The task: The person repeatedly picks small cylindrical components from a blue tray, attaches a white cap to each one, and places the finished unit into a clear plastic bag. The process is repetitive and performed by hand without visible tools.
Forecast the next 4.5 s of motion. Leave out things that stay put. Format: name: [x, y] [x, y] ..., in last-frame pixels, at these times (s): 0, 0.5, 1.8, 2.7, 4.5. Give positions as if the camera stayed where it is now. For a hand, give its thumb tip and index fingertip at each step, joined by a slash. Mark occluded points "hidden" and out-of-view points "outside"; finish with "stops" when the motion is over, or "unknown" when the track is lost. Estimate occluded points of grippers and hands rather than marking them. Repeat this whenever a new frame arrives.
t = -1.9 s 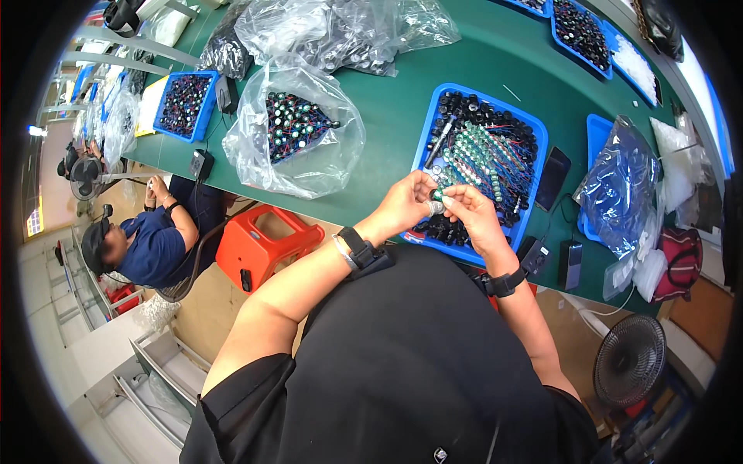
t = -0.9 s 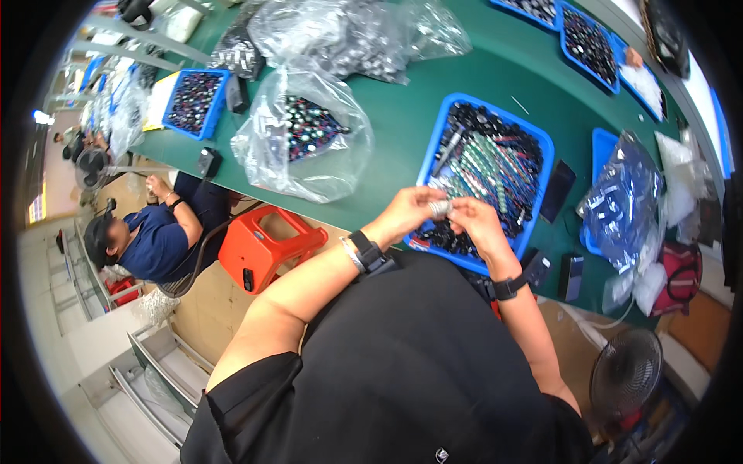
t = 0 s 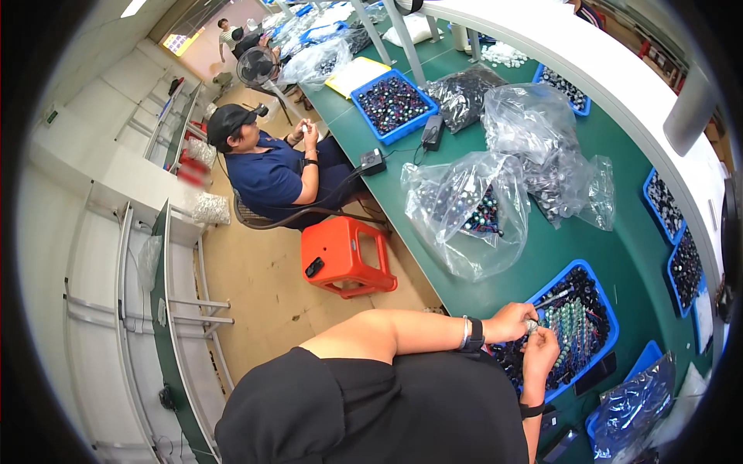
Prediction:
black marker pen: [555, 297] [555, 297] [550, 299] [512, 301] [555, 310]
small black round housing: [535, 325] [532, 326] [503, 299] [502, 300] hidden
left hand: [532, 324]/[534, 319] [530, 324]/[533, 321] [498, 296]/[504, 286] [497, 304]/[508, 296] [523, 322]/[533, 312]
right hand: [535, 332]/[535, 330] [533, 333]/[532, 331] [543, 301]/[543, 309] [511, 317]/[515, 308] [530, 320]/[528, 321]

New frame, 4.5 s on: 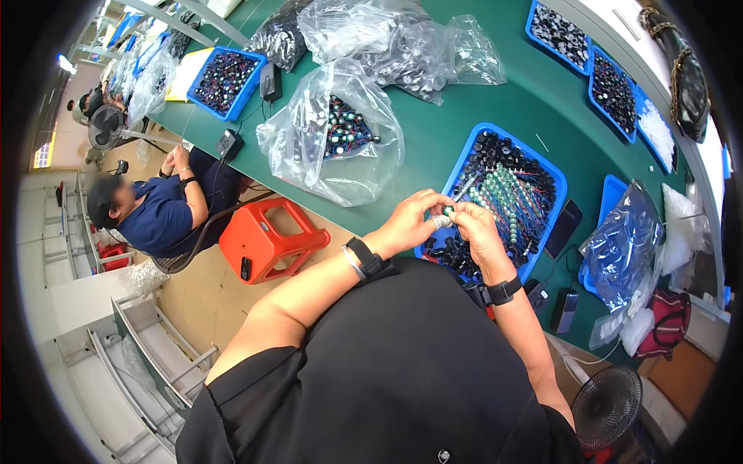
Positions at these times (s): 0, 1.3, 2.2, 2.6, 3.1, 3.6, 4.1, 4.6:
small black round housing: [445, 210] [475, 212] [468, 210] [470, 208] [468, 211] [444, 200] [434, 197] [401, 186]
round green circuit board with wires: [449, 211] hidden [471, 212] [472, 210] [472, 213] [531, 443] hidden hidden
left hand: [445, 219]/[450, 203] [471, 221]/[473, 211] [465, 222]/[469, 203] [468, 219]/[469, 202] [465, 219]/[467, 203] [441, 208]/[442, 195] [433, 201]/[432, 191] [400, 192]/[399, 184]
right hand: [452, 212]/[450, 214] [494, 222]/[491, 215] [479, 217]/[478, 211] [476, 215]/[478, 211] [473, 216]/[475, 213] [535, 410]/[543, 411] outside outside

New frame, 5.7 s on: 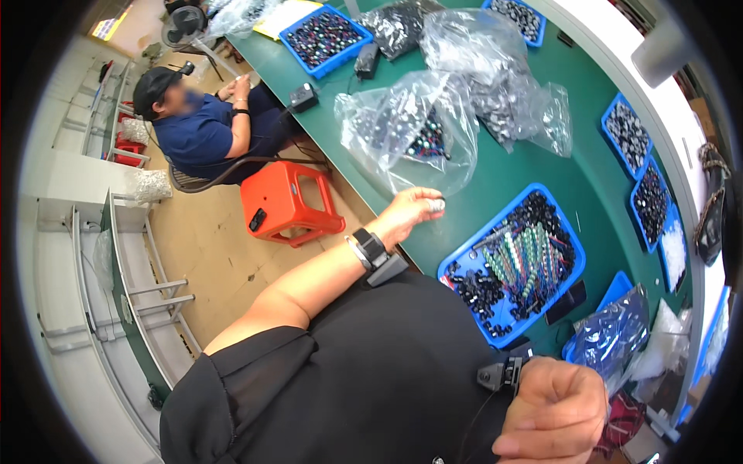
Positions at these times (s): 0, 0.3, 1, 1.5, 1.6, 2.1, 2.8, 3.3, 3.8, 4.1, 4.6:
small black round housing: [442, 201] [440, 195] [456, 200] [453, 203] [453, 204] [449, 201] [445, 193] [404, 166] [460, 236] hidden hidden
round green circuit board with wires: hidden [473, 233] hidden hidden hidden hidden [471, 215] [472, 235] [450, 212] [450, 193] [440, 199]
left hand: [439, 203]/[439, 196] [436, 197]/[439, 190] [451, 202]/[454, 197] [450, 205]/[451, 199] [449, 205]/[450, 200] [444, 204]/[447, 198] [437, 190]/[444, 186] [396, 166]/[404, 162] [451, 237]/[464, 229] [433, 270]/[473, 266] [409, 254]/[424, 250]
right hand: [499, 452]/[503, 456] [482, 245]/[486, 242] outside outside outside outside [477, 223]/[476, 216] [477, 239]/[476, 235] [455, 214]/[453, 213] [454, 197]/[452, 196] [441, 201]/[440, 201]

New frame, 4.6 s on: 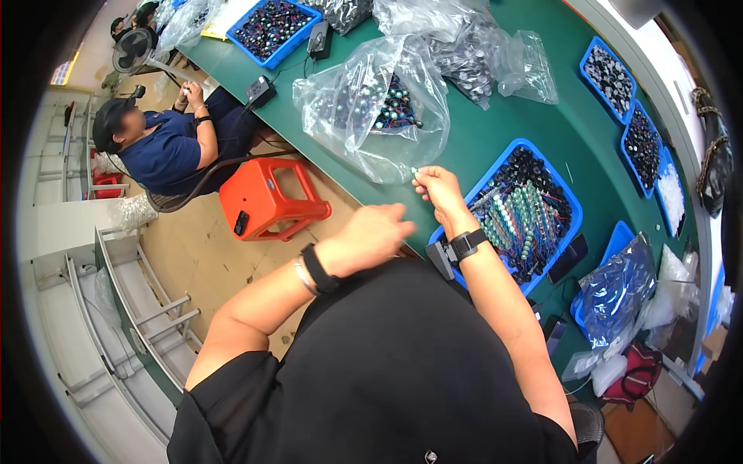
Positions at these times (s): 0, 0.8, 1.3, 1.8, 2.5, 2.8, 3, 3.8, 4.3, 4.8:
small black round housing: hidden [419, 187] [462, 203] [473, 206] [471, 201] [470, 199] [469, 200] [476, 192] [443, 183] hidden
round green circuit board with wires: [414, 171] [450, 169] [477, 208] [474, 207] [472, 202] [471, 200] [470, 202] [476, 194] [443, 183] hidden
left hand: [390, 236]/[406, 229] [417, 192]/[424, 181] [460, 211]/[465, 195] [470, 218]/[476, 199] [466, 207]/[467, 189] [465, 207]/[469, 190] [465, 208]/[468, 191] [466, 188]/[467, 178] [442, 182]/[441, 177] [391, 117]/[381, 101]
right hand: [416, 173]/[415, 173] [455, 173]/[455, 171] [483, 211]/[481, 206] [480, 212]/[482, 208] [477, 206]/[481, 204] [475, 206]/[478, 204] [474, 206]/[476, 205] [477, 202]/[476, 201] [492, 218]/[491, 216] [495, 233]/[494, 228]

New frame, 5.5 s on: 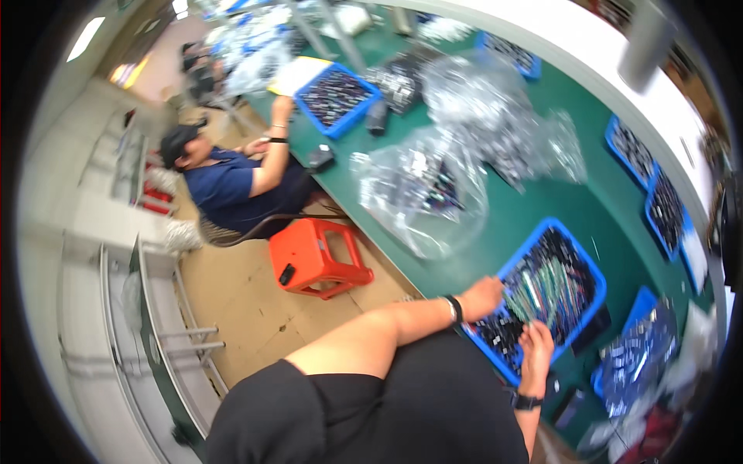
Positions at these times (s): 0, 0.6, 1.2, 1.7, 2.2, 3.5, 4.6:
black marker pen: [507, 278] [507, 278] [507, 278] [507, 278] [507, 278] [499, 273] [481, 268]
small black round housing: hidden [521, 287] [518, 289] [522, 291] [484, 271] [475, 266] [472, 267]
left hand: [493, 303]/[494, 300] [514, 297]/[523, 285] [515, 299]/[523, 283] [515, 298]/[521, 286] [484, 271]/[484, 269] [467, 273]/[477, 261] [471, 271]/[475, 262]
right hand: [533, 326]/[533, 321] [527, 299]/[527, 291] [527, 298]/[527, 290] [521, 299]/[527, 289] [532, 298]/[531, 297] [500, 282]/[505, 276] [478, 286]/[483, 268]

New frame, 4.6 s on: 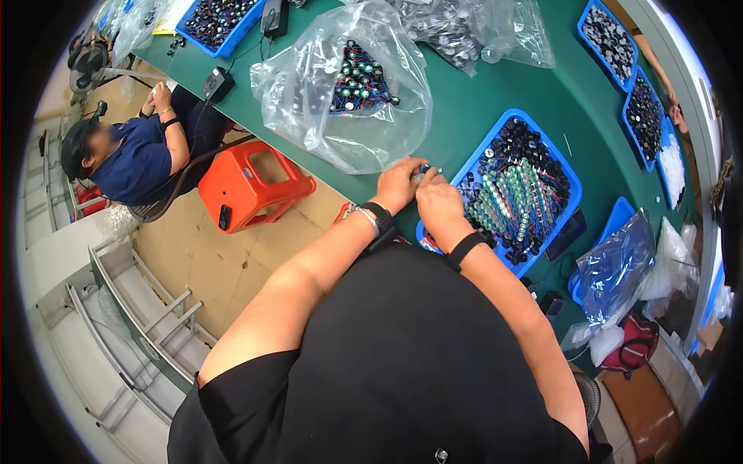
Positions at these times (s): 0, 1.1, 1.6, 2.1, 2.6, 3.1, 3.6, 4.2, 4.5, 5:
black marker pen: [433, 175] [444, 154] [515, 207] [508, 213] [518, 212] [509, 215] [505, 219] [506, 213] stops
left hand: [421, 176]/[424, 164] [418, 192]/[421, 181] [454, 198]/[461, 189] [453, 206]/[455, 200] [468, 208]/[475, 193] [466, 219]/[477, 199] [466, 223]/[477, 202] [468, 220]/[475, 197] [470, 219]/[475, 196] [472, 215]/[476, 197]
right hand: [432, 194]/[435, 172] [453, 167]/[456, 165] [494, 210]/[492, 204] [483, 216]/[480, 206] [488, 215]/[487, 205] [483, 218]/[481, 211] [479, 216]/[479, 210] [478, 213]/[481, 204] stops

